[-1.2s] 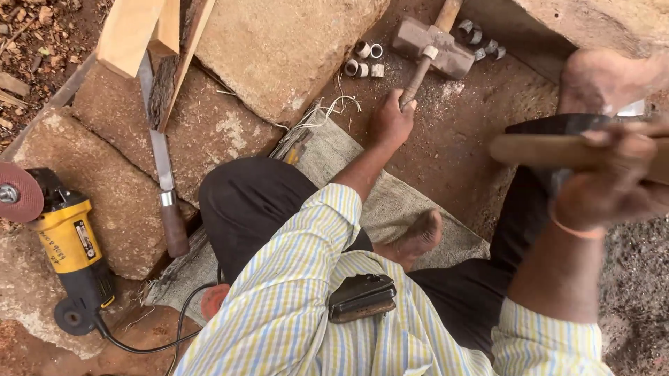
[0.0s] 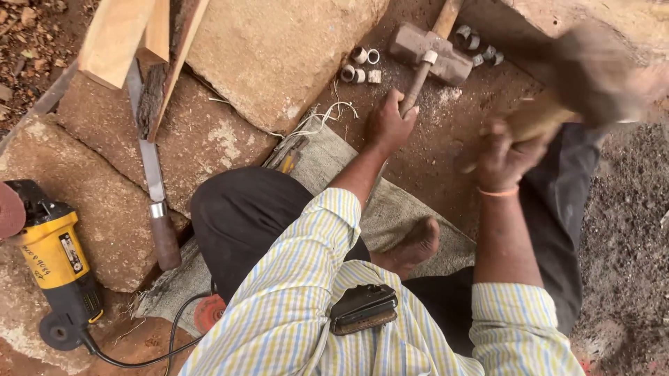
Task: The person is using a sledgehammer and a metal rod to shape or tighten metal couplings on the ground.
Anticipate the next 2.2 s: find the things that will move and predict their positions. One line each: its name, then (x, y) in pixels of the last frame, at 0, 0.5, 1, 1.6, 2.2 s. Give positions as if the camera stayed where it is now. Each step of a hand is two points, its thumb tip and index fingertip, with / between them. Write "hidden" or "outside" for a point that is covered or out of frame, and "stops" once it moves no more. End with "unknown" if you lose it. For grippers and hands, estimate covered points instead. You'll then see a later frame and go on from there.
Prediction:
ball-peen hammer with wooden handle: (549, 110) (522, 99) (451, 94) (485, 194) hidden
long dark metal rod: (393, 127) (398, 131) (389, 139) (421, 163) (416, 164)
small silver metal coupling: (430, 57) (436, 58) (455, 75) (490, 104) (556, 99)
left hand: (415, 109)/(402, 101) (418, 106)/(409, 108) (412, 105)/(408, 110) (454, 148)/(437, 139) (437, 154)/(419, 145)
right hand: (497, 118)/(524, 102) (485, 111)/(503, 103) (438, 119)/(456, 124) (491, 111)/(496, 95) (535, 109)/(581, 87)

